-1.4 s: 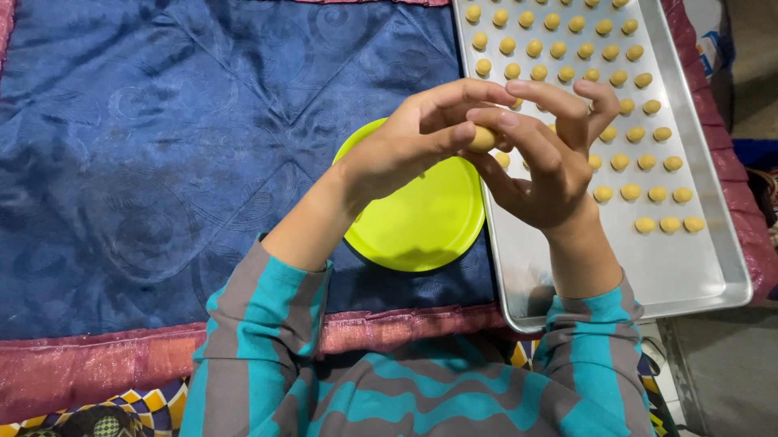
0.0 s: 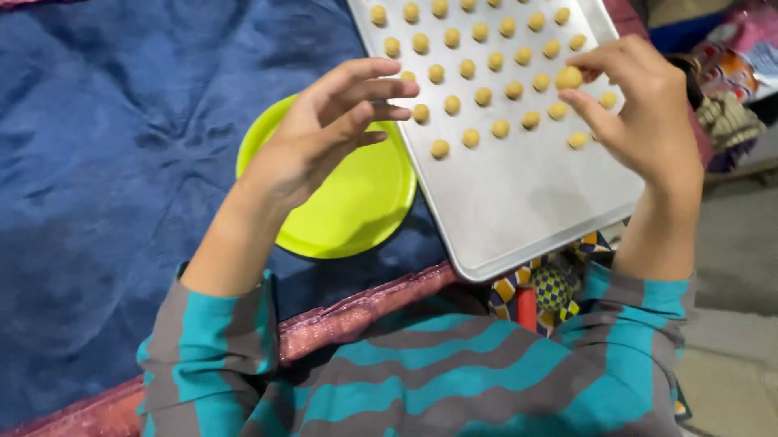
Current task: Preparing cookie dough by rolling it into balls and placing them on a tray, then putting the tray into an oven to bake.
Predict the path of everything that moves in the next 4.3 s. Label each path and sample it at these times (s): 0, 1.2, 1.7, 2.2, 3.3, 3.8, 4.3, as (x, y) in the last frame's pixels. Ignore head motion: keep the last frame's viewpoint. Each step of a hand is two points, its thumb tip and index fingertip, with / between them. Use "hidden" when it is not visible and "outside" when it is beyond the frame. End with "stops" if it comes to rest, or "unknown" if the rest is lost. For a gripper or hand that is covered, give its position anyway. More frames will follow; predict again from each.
yellow dough ball: (569, 79) hidden (534, 167) stops
left hand: (368, 117)/(394, 69) (292, 187)/(278, 174) (289, 176)/(269, 175) (288, 176)/(283, 183) (280, 171)/(285, 175) stops
right hand: (561, 99)/(569, 62) (419, 140)/(406, 117) (324, 146)/(316, 135) (326, 147)/(314, 133) (312, 139)/(304, 138) (319, 141)/(314, 145) (320, 112)/(300, 115)

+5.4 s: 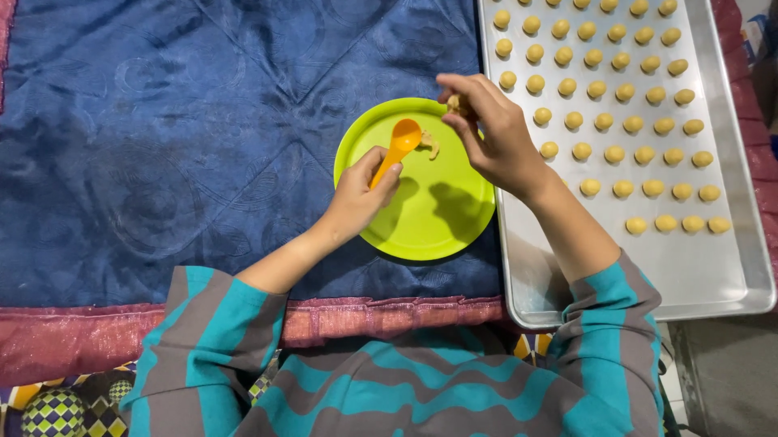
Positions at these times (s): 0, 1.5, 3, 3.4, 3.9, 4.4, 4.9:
orange measuring spoon: (396, 151) (407, 168) (397, 154) (400, 158) (406, 166) (400, 158) (394, 155)
yellow dough ball: (456, 104) (423, 152) (409, 137) (413, 142) (419, 149) (413, 142) (407, 136)
left hand: (397, 170)/(399, 170) (406, 177)/(413, 178) (395, 165)/(407, 167) (399, 168)/(408, 170) (404, 174)/(411, 173) (397, 167)/(408, 173) (394, 163)/(405, 165)
right hand: (445, 117)/(436, 82) (425, 143)/(407, 143) (446, 149)/(444, 139) (431, 144)/(427, 138) (429, 149)/(424, 127) (447, 126)/(423, 123) (441, 119)/(423, 116)

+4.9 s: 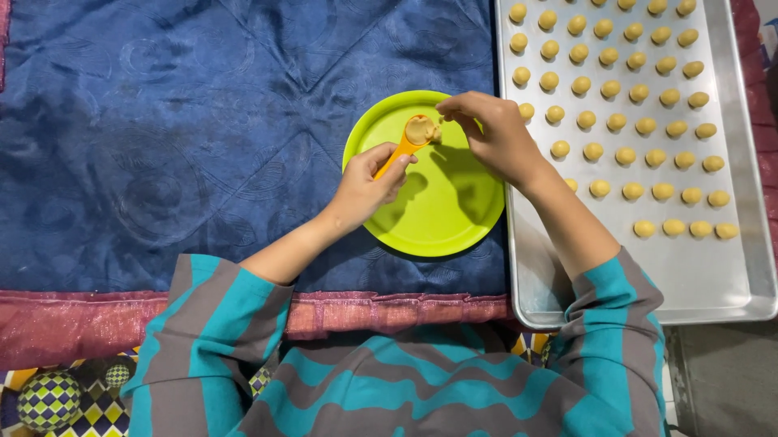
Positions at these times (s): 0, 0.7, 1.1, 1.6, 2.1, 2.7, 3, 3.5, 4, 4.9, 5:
orange measuring spoon: (405, 148) (413, 161) (416, 160) (418, 179) (422, 185) stops
yellow dough ball: (418, 129) (429, 140) (443, 129) (463, 114) (468, 114) hidden hidden hidden hidden hidden hidden
left hand: (404, 157)/(414, 159) (411, 167)/(419, 171) (413, 168)/(422, 170) (413, 185)/(402, 182) (418, 124)/(409, 68) (482, 61)/(499, 49) (509, 160)/(537, 135) (464, 97)/(509, 88) (473, 190)/(529, 126) (477, 115)/(517, 113) (470, 103)/(527, 89)
right hand: (455, 112)/(437, 109) (420, 150)/(420, 128) (429, 135)/(421, 126) (466, 114)/(454, 109) (468, 127)/(459, 108) (485, 128)/(508, 61) (456, 182)/(454, 95) (433, 191)/(423, 126) (451, 273)/(399, 186) (457, 215)/(444, 102) (444, 268)/(409, 159)

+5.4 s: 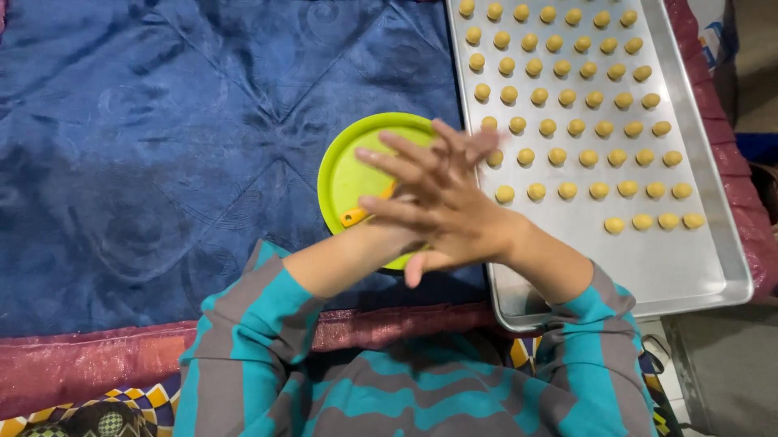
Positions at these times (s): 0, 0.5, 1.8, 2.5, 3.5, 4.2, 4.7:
left hand: (438, 153)/(478, 127) (457, 148)/(493, 137) (444, 142)/(483, 118) (389, 91)/(445, 77) (463, 145)/(481, 105) (462, 151)/(484, 117) (459, 158)/(480, 118)
right hand: (407, 271)/(362, 189) (415, 210)/(389, 130) (415, 259)/(368, 174) (404, 173)/(401, 134) (438, 139)/(474, 116) (448, 138)/(469, 132) (441, 142)/(468, 138)

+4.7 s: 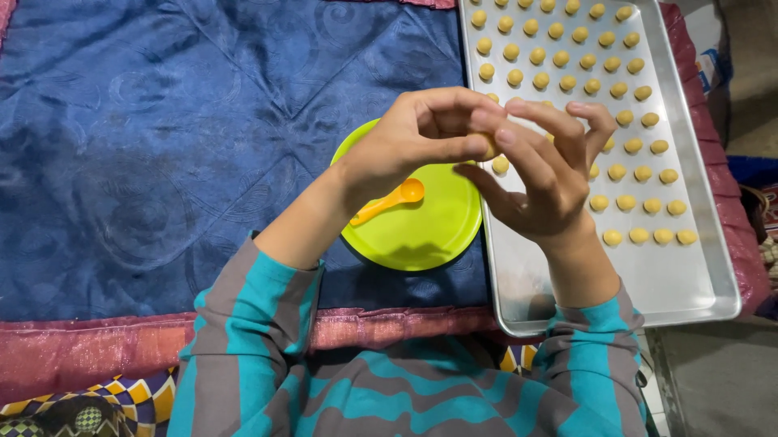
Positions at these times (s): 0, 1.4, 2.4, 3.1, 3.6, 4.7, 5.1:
yellow dough ball: (484, 146) (486, 150) (484, 155) (480, 153) (493, 161) (604, 225) (600, 227)
left hand: (480, 155)/(502, 116) (478, 151)/(510, 112) (484, 153)/(507, 123) (482, 146)/(507, 115) (489, 169)/(514, 133) (505, 203)/(539, 169) (474, 204)/(498, 165)
right hand: (458, 139)/(490, 135) (471, 133)/(491, 138) (465, 132)/(481, 134) (464, 130)/(477, 131) (481, 183)/(472, 143) (601, 238)/(603, 218) (579, 210)/(582, 171)

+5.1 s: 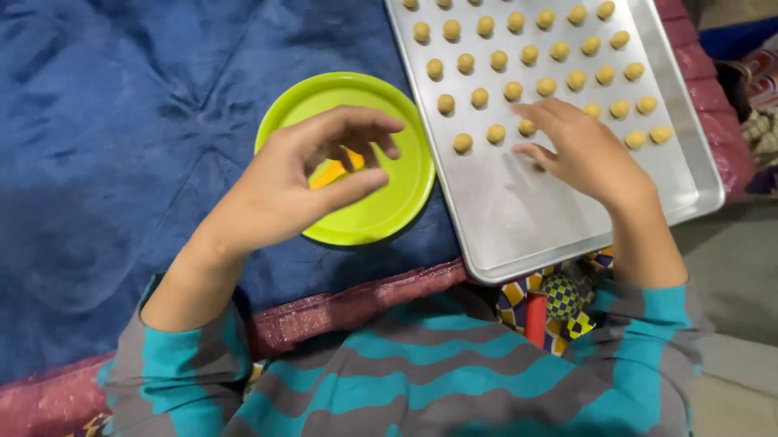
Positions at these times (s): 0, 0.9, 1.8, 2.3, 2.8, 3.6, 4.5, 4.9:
orange measuring spoon: (333, 171) (312, 153) (281, 142) (296, 143) (323, 169) hidden (272, 180) (272, 180)
yellow dough ball: (547, 165) (522, 180) stops
lump of cookie dough: hidden (344, 113) (345, 92) (330, 94) (321, 133) hidden hidden hidden
left hand: (377, 183)/(396, 131) (313, 170)/(313, 166) (290, 153)/(296, 150) (301, 160)/(301, 155) (319, 180)/(313, 176) (307, 35)/(325, 6) (372, 115)/(418, 73) (364, 83)/(422, 70)
right hand: (521, 151)/(517, 108) (348, 118)/(341, 114) (343, 100)/(327, 93) (335, 109)/(311, 75) (325, 138)/(298, 120) (342, 156)/(360, 9) (342, 213)/(283, 87) (342, 161)/(311, 41)

